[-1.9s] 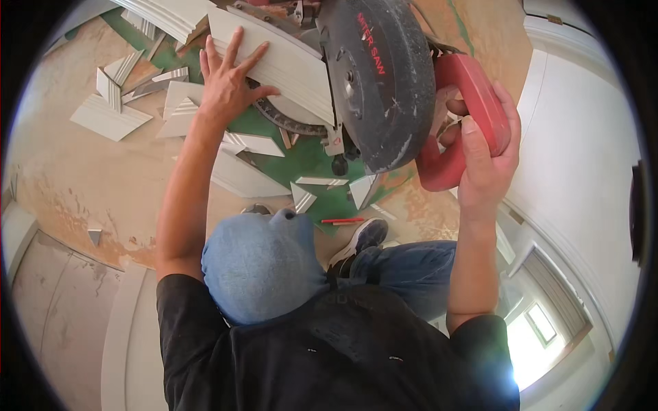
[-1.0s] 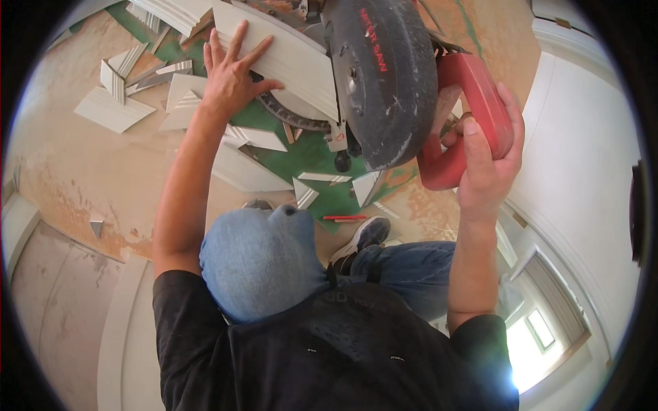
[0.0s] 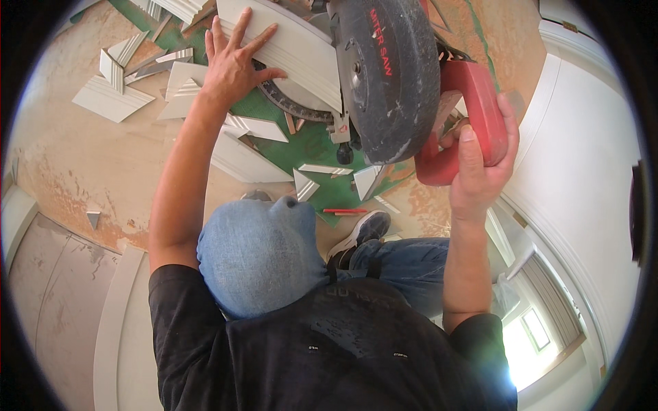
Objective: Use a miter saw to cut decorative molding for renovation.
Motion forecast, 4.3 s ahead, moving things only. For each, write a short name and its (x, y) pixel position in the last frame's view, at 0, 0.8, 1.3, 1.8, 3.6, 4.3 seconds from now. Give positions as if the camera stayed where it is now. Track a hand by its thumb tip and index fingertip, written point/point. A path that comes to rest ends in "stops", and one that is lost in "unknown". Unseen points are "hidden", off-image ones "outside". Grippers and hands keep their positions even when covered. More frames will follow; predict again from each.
miter saw with red handle: (387, 77) (381, 80) (377, 78) (391, 67) (381, 81) (381, 65)
right hand: (466, 127)/(498, 99) (447, 142)/(480, 115) (430, 150)/(464, 129) (498, 97)/(518, 70) (446, 142)/(480, 118) (489, 91)/(502, 66)

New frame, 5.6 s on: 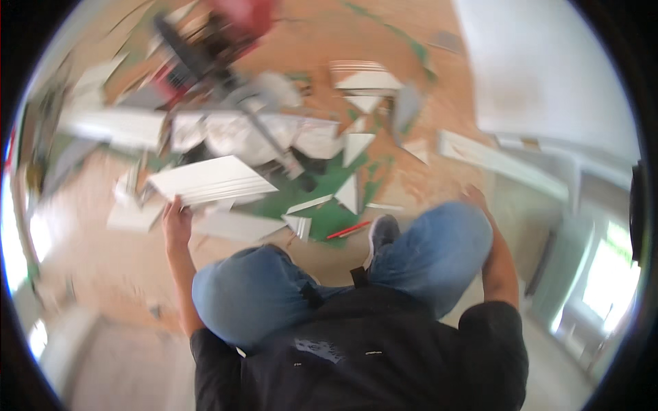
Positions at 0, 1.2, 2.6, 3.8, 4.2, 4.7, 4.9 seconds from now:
short white mitered molding piece: (213, 181) (234, 230) (218, 232) stops
long white molding with gray back: (70, 158) (70, 158) (70, 158) (87, 146) (87, 136) (91, 94) (84, 81)
white molding strip: hidden (493, 162) (443, 180) (467, 182) stops
left hand: (176, 199)/(178, 194) (211, 231)/(204, 232) (150, 154)/(149, 156) (144, 113)/(151, 116) (147, 98)/(148, 102) (131, 58)/(130, 62) (106, 56)/(107, 57)
right hand: (460, 192)/(466, 187) (449, 156)/(454, 129) (457, 172)/(457, 157) (494, 229)/(494, 223) (494, 242)/(493, 236) (493, 258)/(493, 253) (491, 257)/(491, 253)

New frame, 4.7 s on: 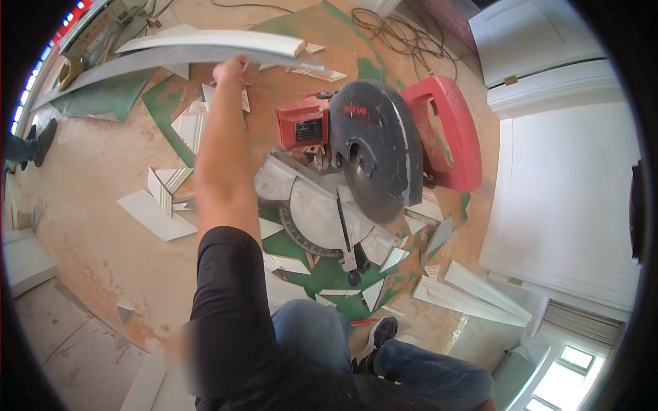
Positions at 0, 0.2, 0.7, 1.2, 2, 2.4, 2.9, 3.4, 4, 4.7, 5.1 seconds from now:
long white molding with gray back: (180, 55) (185, 37) outside outside (306, 230) (300, 269) (298, 269) (294, 256) (335, 284) (355, 283) (381, 280)
left hand: (241, 56)/(236, 58) (229, 34)/(228, 35) outside outside/(385, 34) (71, 170)/(112, 139) (145, 158)/(162, 144) (260, 246)/(274, 235) (303, 261)/(312, 253) (227, 219)/(232, 215) (234, 229)/(238, 229) (282, 236)/(283, 236)
right hand: (461, 366)/(461, 362) (459, 365)/(459, 362) (490, 328)/(492, 324) unknown

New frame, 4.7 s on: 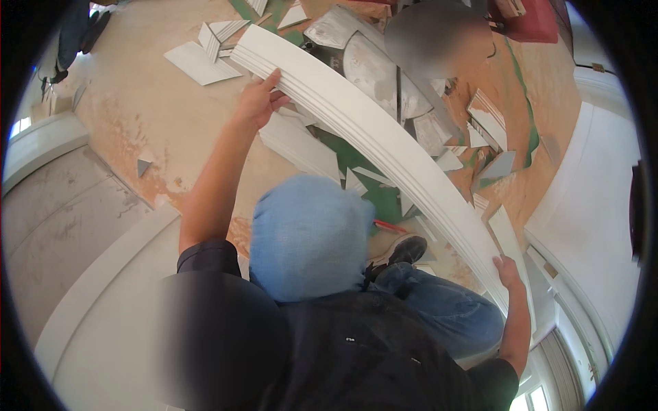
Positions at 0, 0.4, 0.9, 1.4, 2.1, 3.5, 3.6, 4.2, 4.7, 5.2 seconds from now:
miter saw with red handle: (422, 46) (422, 46) (422, 46) (422, 46) (422, 46) (422, 46) (422, 46) (422, 46) (422, 46) (447, 39)
long white molding with gray back: (396, 152) (419, 164) (441, 171) (450, 183) (461, 182) (478, 196) (476, 198) (477, 203) (472, 195) (477, 197)
left hand: (277, 71)/(282, 75) (328, 88)/(330, 93) (371, 96)/(368, 101) (387, 132)/(383, 136) (375, 113)/(398, 104) (367, 111)/(401, 107) (368, 109)/(401, 106) (377, 109)/(403, 103) (370, 84)/(384, 64) unknown
right hand: (493, 258)/(498, 258) (492, 259)/(502, 256) (496, 261)/(510, 258) (480, 215)/(481, 217) (486, 211)/(486, 218) (415, 145)/(423, 114) stops

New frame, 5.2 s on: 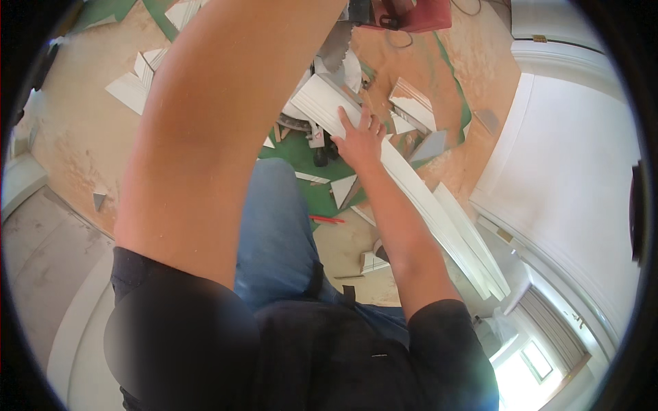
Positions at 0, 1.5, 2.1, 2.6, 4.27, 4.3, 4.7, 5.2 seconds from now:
miter saw with red handle: (350, 41) (341, 70) (343, 65) (343, 63) (343, 78) stops
left hand: outside (434, 108)/(422, 62) (439, 89)/(423, 45) (440, 87)/(421, 43) (429, 111)/(419, 68) (430, 109)/(419, 67) (430, 108)/(421, 67) (427, 114)/(421, 76)

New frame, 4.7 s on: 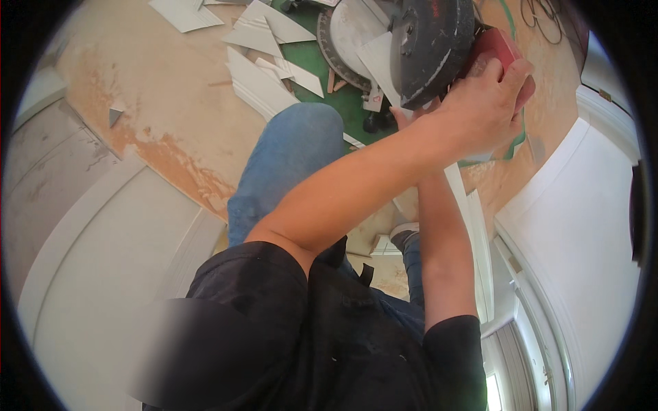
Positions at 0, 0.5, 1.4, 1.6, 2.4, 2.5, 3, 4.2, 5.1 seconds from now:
miter saw with red handle: (426, 47) (425, 51) (425, 50) (423, 50) (418, 59) (417, 59) (411, 60) (412, 17) (413, 16)
long white molding with gray back: (453, 179) (454, 180) (454, 179) (454, 179) (456, 183) (455, 183) (456, 180) (450, 167) (445, 158)
triangular white molding offcut: hidden hidden hidden hidden hidden hidden (372, 55) (372, 55) (242, 130)
left hand: (515, 114)/(520, 70) (509, 119)/(519, 79) (508, 118)/(515, 83) (508, 120)/(514, 85) (482, 131)/(500, 97) (479, 133)/(497, 100) (464, 140)/(483, 113) outside (262, 102)/(243, 88)

